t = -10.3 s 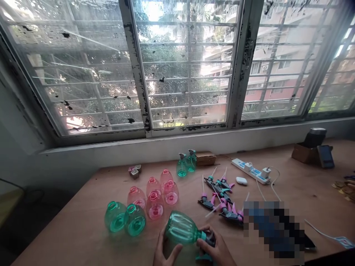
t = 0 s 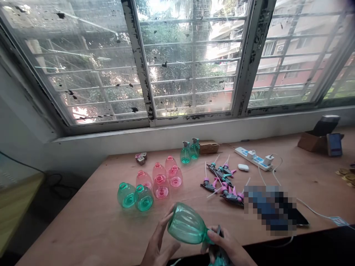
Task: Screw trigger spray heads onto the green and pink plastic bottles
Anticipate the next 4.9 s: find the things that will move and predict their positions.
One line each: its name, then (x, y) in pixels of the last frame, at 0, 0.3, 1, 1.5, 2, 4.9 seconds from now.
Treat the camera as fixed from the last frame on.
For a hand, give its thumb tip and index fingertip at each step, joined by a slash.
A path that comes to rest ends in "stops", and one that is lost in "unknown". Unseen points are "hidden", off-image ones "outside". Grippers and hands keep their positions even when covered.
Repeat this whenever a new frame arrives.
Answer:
teal and grey trigger spray head: (217, 245) (216, 242) (218, 234) (222, 259) (219, 255) hidden
left hand: (177, 241)/(174, 215) (177, 232)/(176, 212) (177, 232)/(175, 220) (175, 242)/(173, 220) (175, 244)/(174, 221) unknown
right hand: (208, 232)/(206, 245) (207, 219)/(205, 238) (208, 232)/(208, 230) (208, 230)/(207, 244) (208, 226)/(205, 245) unknown

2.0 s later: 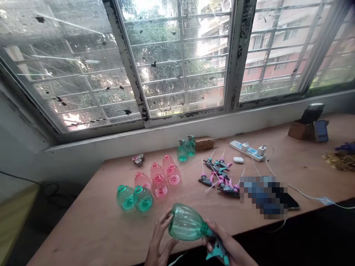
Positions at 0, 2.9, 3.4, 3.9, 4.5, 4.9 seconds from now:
green plastic bottle: (187, 223) hidden hidden (183, 210) stops
teal and grey trigger spray head: (217, 245) hidden hidden (206, 214) stops

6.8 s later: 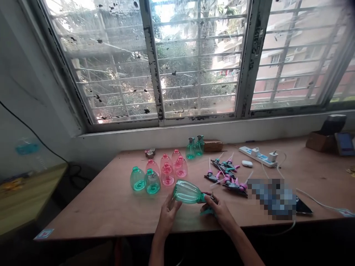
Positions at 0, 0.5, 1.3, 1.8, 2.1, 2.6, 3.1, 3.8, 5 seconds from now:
green plastic bottle: (188, 193) (175, 195) (178, 192) (192, 180) (204, 153) stops
teal and grey trigger spray head: (209, 202) (200, 199) (203, 196) (210, 168) (209, 141) (201, 142) stops
green plastic bottle: (152, 182) (152, 182) (152, 182) (152, 182) (152, 182) (152, 182) (152, 182) (155, 186) (209, 200)
pink and grey trigger spray head: (212, 177) (212, 177) (212, 177) (212, 177) (212, 177) (212, 177) (212, 177) (208, 179) (199, 180)
left hand: (182, 201)/(178, 187) (170, 193)/(168, 186) (180, 195)/(167, 182) (191, 194)/(180, 182) (190, 203)/(185, 191) (192, 205)/(189, 195) (190, 204)/(187, 193) (160, 178)/(153, 172) (215, 210)/(202, 186)
right hand: (206, 196)/(201, 194) (206, 198)/(200, 195) (203, 186)/(201, 192) (206, 161)/(208, 164) (206, 138)/(210, 140) (202, 142)/(205, 141) (198, 136)/(205, 133) (206, 185)/(204, 181) (223, 168)/(223, 163)

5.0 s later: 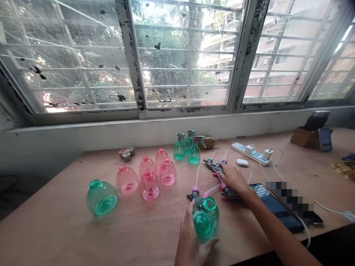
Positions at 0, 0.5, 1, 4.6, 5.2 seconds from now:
green plastic bottle: (206, 219) (186, 224) (163, 230) (176, 220) (178, 217)
teal and grey trigger spray head: (222, 174) (244, 177) (247, 210) hidden (211, 233)
right hand: (219, 171)/(218, 165) (251, 179)/(241, 172) (247, 209)/(243, 207) unknown

